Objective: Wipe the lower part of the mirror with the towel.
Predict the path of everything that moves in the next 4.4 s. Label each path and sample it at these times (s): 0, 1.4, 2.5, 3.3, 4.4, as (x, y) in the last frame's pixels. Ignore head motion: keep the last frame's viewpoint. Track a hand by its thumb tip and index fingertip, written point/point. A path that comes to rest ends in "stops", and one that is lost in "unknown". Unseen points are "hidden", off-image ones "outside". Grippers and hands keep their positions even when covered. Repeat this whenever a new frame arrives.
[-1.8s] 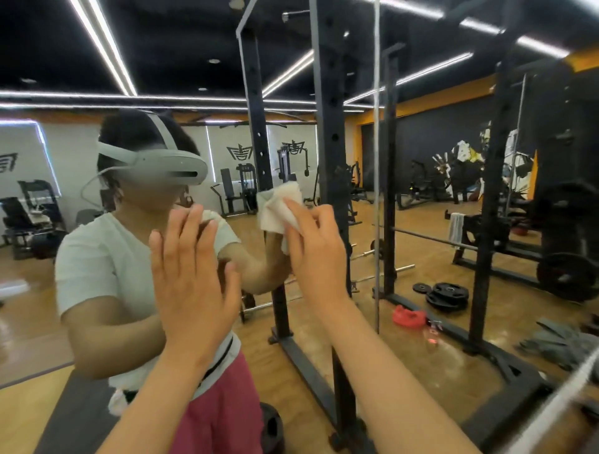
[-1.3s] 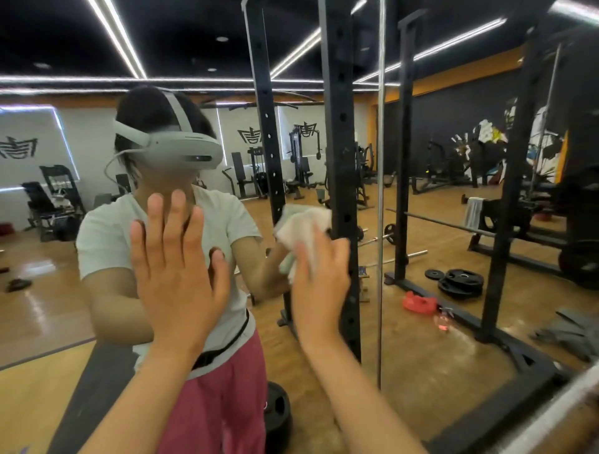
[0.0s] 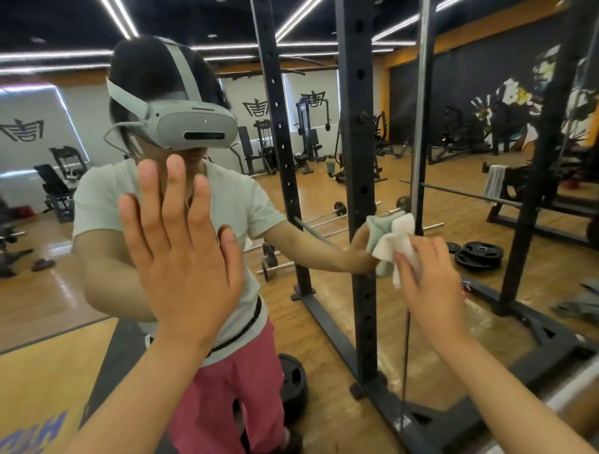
white towel: (396, 245) (271, 284) (110, 352) (85, 355) outside
left hand: (219, 220)/(189, 170) (220, 223)/(190, 170) (41, 345)/outside (6, 366)/outside outside
right hand: (397, 256)/(402, 236) (269, 301)/(275, 268) (116, 369)/(117, 330) (80, 381)/(79, 338) outside

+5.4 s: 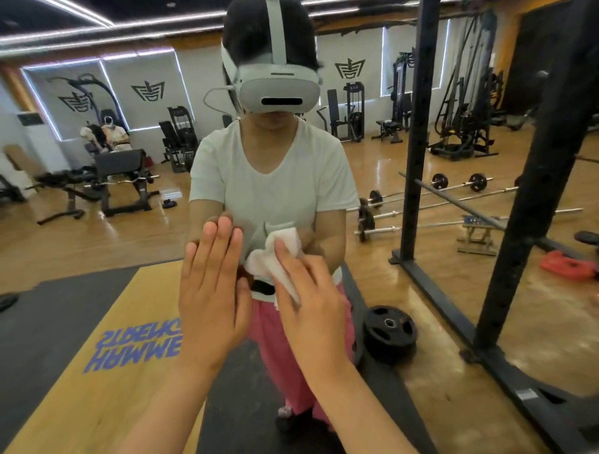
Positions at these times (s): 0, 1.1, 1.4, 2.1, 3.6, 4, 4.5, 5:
white towel: (276, 257) (290, 269) (213, 282) (74, 309) (14, 331) (78, 309) outside outside
left hand: (237, 269)/(228, 223) (192, 297)/(170, 249) (88, 309)/(49, 261) (7, 365)/(13, 324) (4, 333)/outside (72, 310)/(54, 314) outside outside
right hand: (273, 278)/(277, 239) (279, 280)/(297, 259) (205, 296)/(217, 268) (66, 324)/(82, 295) (162, 284)/(131, 252) (159, 281)/(129, 249) (55, 325)/(26, 310) (36, 322)/outside

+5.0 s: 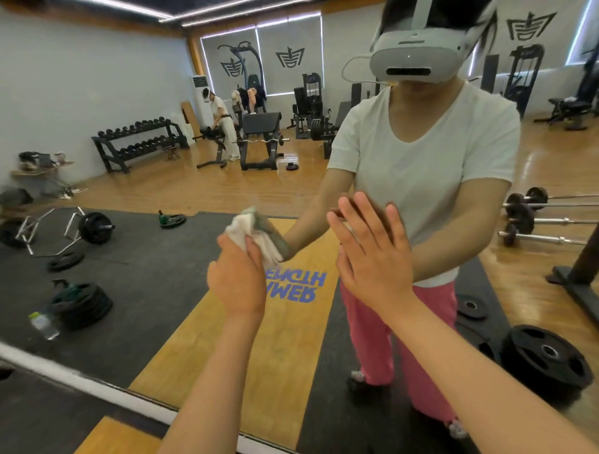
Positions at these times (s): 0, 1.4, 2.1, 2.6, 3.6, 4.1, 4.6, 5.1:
white towel: (251, 239) (197, 202) (217, 240) (234, 245) (201, 249) (128, 251) (154, 239) (77, 239)
left hand: (244, 236)/(228, 243) (181, 203)/(163, 204) (211, 242)/(198, 241) (237, 247)/(227, 247) (207, 250)/(199, 246) (119, 247)/(108, 247) (154, 238)/(145, 236) (64, 235)/(56, 239)
right hand: (350, 236)/(337, 201) (347, 235)/(336, 203) (346, 235)/(335, 201) (251, 250)/(237, 231) (208, 240)/(208, 219) (225, 243)/(208, 218) (170, 247)/(159, 237) (139, 235)/(123, 213)

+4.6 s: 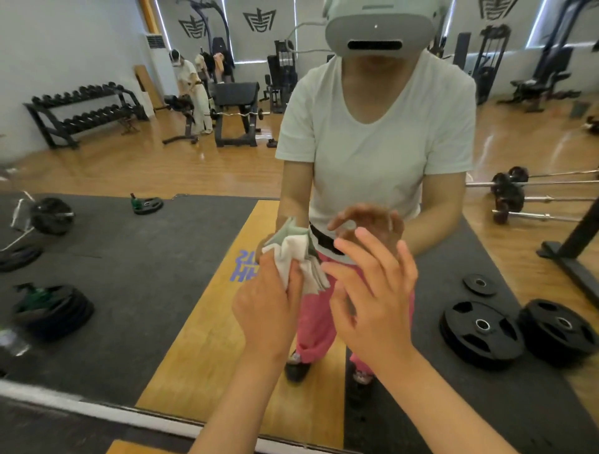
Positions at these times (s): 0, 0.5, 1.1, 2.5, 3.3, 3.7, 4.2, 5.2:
white towel: (294, 256) (137, 256) (161, 223) (107, 163) (74, 107) (155, 125) (38, 174) (38, 186)
left hand: (298, 256)/(276, 252) (122, 251)/(104, 257) (153, 221)/(132, 217) (82, 154)/(69, 152) (42, 93)/(26, 95) (152, 126)/(132, 114) (37, 173)/(20, 170) (32, 185)/(16, 179)
right hand: (343, 272)/(328, 258) (257, 250)/(239, 219) (256, 250)/(240, 219) (229, 222)/(208, 188) (240, 180)/(214, 134) (241, 177)/(215, 133) (121, 237)/(78, 208) (104, 201)/(73, 174)

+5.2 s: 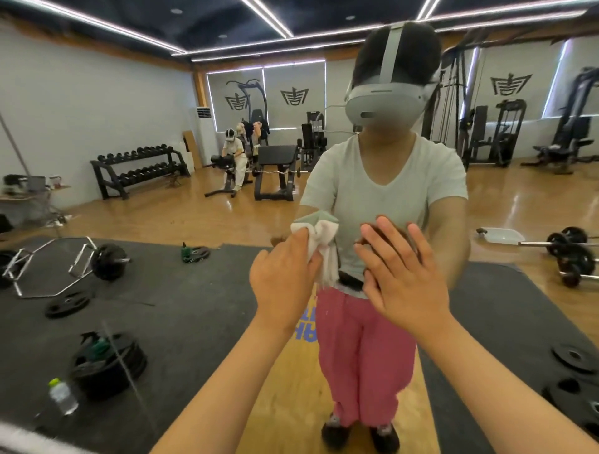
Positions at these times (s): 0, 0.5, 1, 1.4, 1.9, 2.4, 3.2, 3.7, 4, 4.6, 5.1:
white towel: (318, 243) (216, 248) (237, 240) (119, 231) (176, 224) (91, 220) (74, 236) (78, 228) (58, 232) (56, 232) (66, 249)
left hand: (313, 242)/(298, 236) (207, 246)/(184, 244) (240, 250)/(222, 239) (110, 231)/(94, 231) (177, 227)/(164, 221) (79, 214)/(64, 213) (64, 235)/(47, 236) (71, 227)/(72, 226) (60, 234)/(67, 231) (40, 238)/(35, 216) (51, 240)/(39, 214)
right hand: (370, 260)/(359, 233) (371, 262)/(360, 235) (361, 257)/(351, 239) (218, 243)/(203, 222) (215, 238)/(202, 212) (219, 239)/(202, 212) (214, 237)/(204, 211) (73, 248)/(72, 243) (41, 255)/(42, 239) (42, 234)/(70, 224) (63, 248)/(75, 245)

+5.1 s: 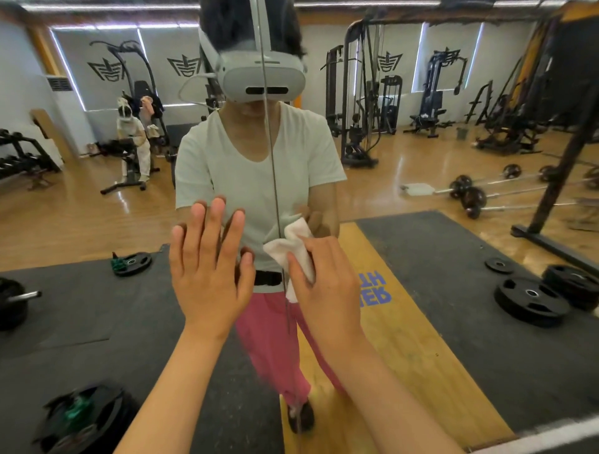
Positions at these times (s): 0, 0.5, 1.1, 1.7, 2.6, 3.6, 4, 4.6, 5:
white towel: (292, 251) (318, 259) (437, 242) (375, 253) (453, 253) (530, 236) outside (573, 227) (588, 224)
left hand: (241, 245)/(230, 207) (243, 245)/(230, 206) (307, 259)/(297, 217) (336, 240)/(326, 198) (448, 231)/(447, 189) (524, 200)/(542, 161) (525, 200)/(543, 162) (529, 202)/(549, 162) (538, 200)/(542, 164)
right hand: (294, 250)/(299, 243) (318, 258)/(328, 267) (435, 239)/(446, 239) (370, 262)/(378, 239) (451, 258)/(449, 253) (531, 247)/(534, 228) outside (578, 234)/(576, 218) (591, 234)/outside

